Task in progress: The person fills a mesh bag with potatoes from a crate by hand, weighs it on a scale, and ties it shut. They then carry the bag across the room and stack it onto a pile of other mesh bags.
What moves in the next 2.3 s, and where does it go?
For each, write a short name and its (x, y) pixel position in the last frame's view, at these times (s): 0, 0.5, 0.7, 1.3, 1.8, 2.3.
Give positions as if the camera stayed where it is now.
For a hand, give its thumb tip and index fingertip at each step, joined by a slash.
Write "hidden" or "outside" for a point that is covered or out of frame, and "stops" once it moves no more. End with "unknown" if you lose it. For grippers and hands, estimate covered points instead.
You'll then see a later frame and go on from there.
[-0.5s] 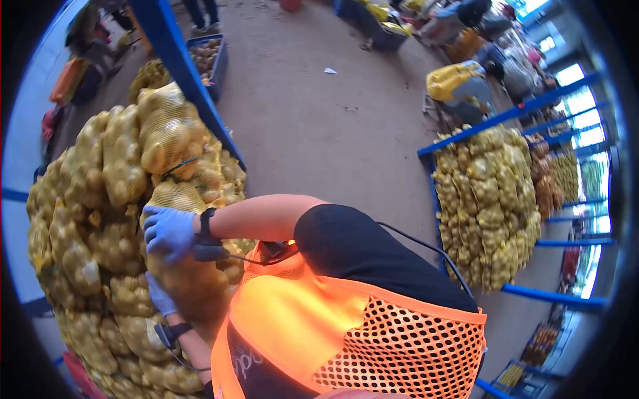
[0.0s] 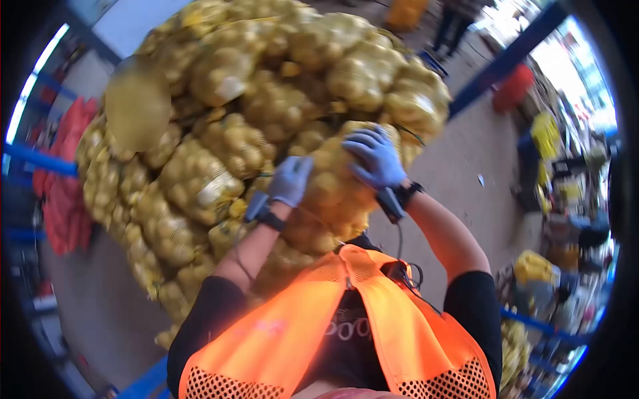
yellow mesh bag of potatoes with white label: (226, 65) (226, 65) (230, 62) (238, 84) (215, 170) (259, 266)
left hand: (308, 161)/(304, 163) (201, 101)/(194, 108) (200, 78)/(202, 82) (209, 100)/(195, 94) (277, 237)/(223, 239) (334, 253)/(309, 256)
right hand: (352, 166)/(348, 145) (256, 45)/(272, 25) (242, 38)/(258, 40) (258, 63)/(251, 68) (196, 100)/(177, 130) (218, 276)/(217, 277)

